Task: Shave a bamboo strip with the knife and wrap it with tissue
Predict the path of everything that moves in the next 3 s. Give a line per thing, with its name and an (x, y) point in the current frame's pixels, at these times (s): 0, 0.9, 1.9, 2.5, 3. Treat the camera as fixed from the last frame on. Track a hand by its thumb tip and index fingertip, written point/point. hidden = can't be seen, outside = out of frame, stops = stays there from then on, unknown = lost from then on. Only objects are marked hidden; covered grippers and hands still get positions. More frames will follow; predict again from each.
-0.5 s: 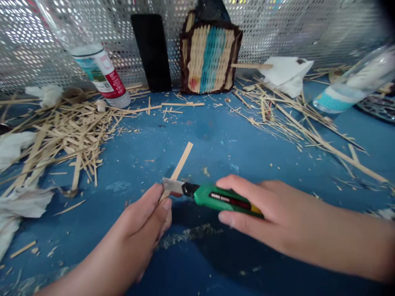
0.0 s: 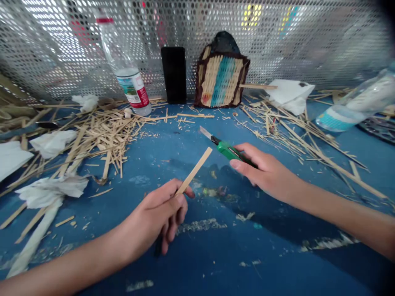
green utility knife: (227, 150) (211, 177) (220, 177) (235, 136) (245, 126)
flat bamboo strip: (188, 181) (172, 172) (174, 173) (183, 178) (186, 175)
left hand: (188, 192)/(193, 197) (171, 178)/(158, 195) (172, 181)/(161, 200) (176, 189)/(166, 210) (179, 190)/(179, 210)
right hand: (231, 161)/(228, 157) (219, 188)/(214, 169) (229, 181)/(225, 166) (237, 153)/(235, 148) (245, 137)/(244, 133)

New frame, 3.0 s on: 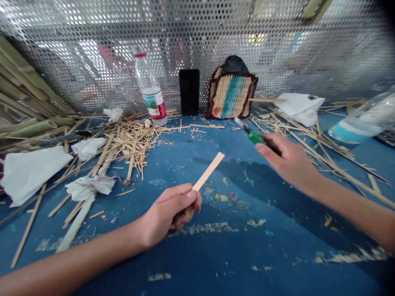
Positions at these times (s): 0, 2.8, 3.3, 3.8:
green utility knife: (256, 137) (277, 153) stops
flat bamboo strip: (203, 178) outside (185, 174) (221, 174)
right hand: (256, 147)/(255, 143) outside (252, 171)/(250, 173) (293, 133)/(286, 134)

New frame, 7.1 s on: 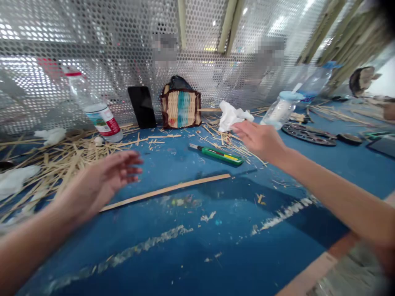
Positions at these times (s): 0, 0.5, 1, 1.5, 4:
flat bamboo strip: (208, 148) (147, 171) (149, 178) (154, 180) (169, 186)
left hand: (130, 157)/(138, 156) (105, 186)/(113, 178) (103, 195)/(112, 184) (107, 215)/(120, 208) unknown
right hand: (235, 132)/(229, 132) (185, 166)/(183, 163) (189, 163)/(184, 162) (192, 163)/(187, 163) (235, 116)/(238, 111)

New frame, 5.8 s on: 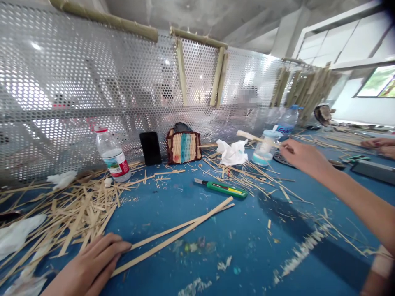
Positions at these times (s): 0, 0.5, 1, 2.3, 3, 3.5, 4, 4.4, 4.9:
bamboo strip with tissue-wrapped tip: (258, 139) (158, 213) (144, 237) (133, 260) (68, 251) (88, 264) (5, 245) (64, 237) (85, 249)
crumpled white tissue: (233, 153) (186, 191) (175, 204) (175, 204) (175, 204) (175, 204) (107, 211) (108, 230) (108, 230)
left hand: (116, 261)/(129, 245) (117, 247)/(123, 234) (121, 243)/(122, 240) (126, 272)/(128, 249) (75, 254)/(82, 253) (88, 273)/(99, 270) (34, 236)/(41, 227) (44, 241)/(49, 236) (94, 251)/(104, 220)
right hand: (280, 150)/(279, 151) (191, 211)/(188, 213) (182, 231)/(176, 230) (176, 246)/(169, 245) (125, 205)/(125, 201) (157, 236)/(145, 236) (215, 178)/(213, 175) (176, 192)/(171, 189) (129, 223)/(136, 230)

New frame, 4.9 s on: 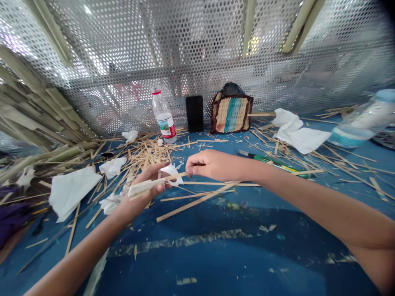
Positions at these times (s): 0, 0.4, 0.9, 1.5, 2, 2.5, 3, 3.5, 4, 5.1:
bamboo strip with tissue-wrapped tip: (159, 182) (186, 148) (183, 177) (183, 180) (186, 181) (191, 174) (191, 174) (188, 180) hidden (186, 178)
crumpled white tissue: (172, 173) (172, 173) (170, 176) (167, 181) (171, 182) (173, 178) (173, 178) (173, 175) (171, 177) (175, 176)
left hand: (165, 184)/(166, 166) (160, 177)/(155, 157) (168, 185)/(168, 176) (169, 184)/(168, 185) (167, 185)/(171, 187) (170, 186)/(169, 181) (165, 181)/(163, 194) (168, 191)/(172, 188) (166, 187)/(167, 193) (170, 185)/(170, 186)
right hand: (187, 172)/(191, 179) (202, 150)/(206, 156) (188, 176)/(195, 180) (189, 179)/(195, 184) (195, 180)/(200, 185) (202, 172)/(206, 176) (199, 172)/(203, 177) (190, 185)/(193, 188) (196, 180)/(191, 184) (190, 180)/(195, 181)

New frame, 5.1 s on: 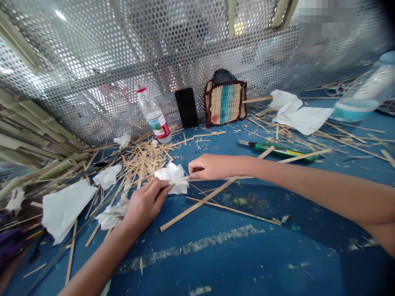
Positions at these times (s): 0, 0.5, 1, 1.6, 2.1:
bamboo strip with tissue-wrapped tip: (185, 178) (201, 138) (183, 171) (186, 147) (194, 138)
crumpled white tissue: (173, 178) (186, 139) (150, 186) (138, 160) hidden
left hand: (169, 189)/(169, 189) (167, 185)/(168, 183) (164, 189)/(163, 183) (143, 172)/(128, 161) unknown
right hand: (190, 180)/(196, 180) (204, 137)/(205, 141) (189, 174)/(194, 177) (198, 148)/(199, 150) (203, 142)/(207, 143)

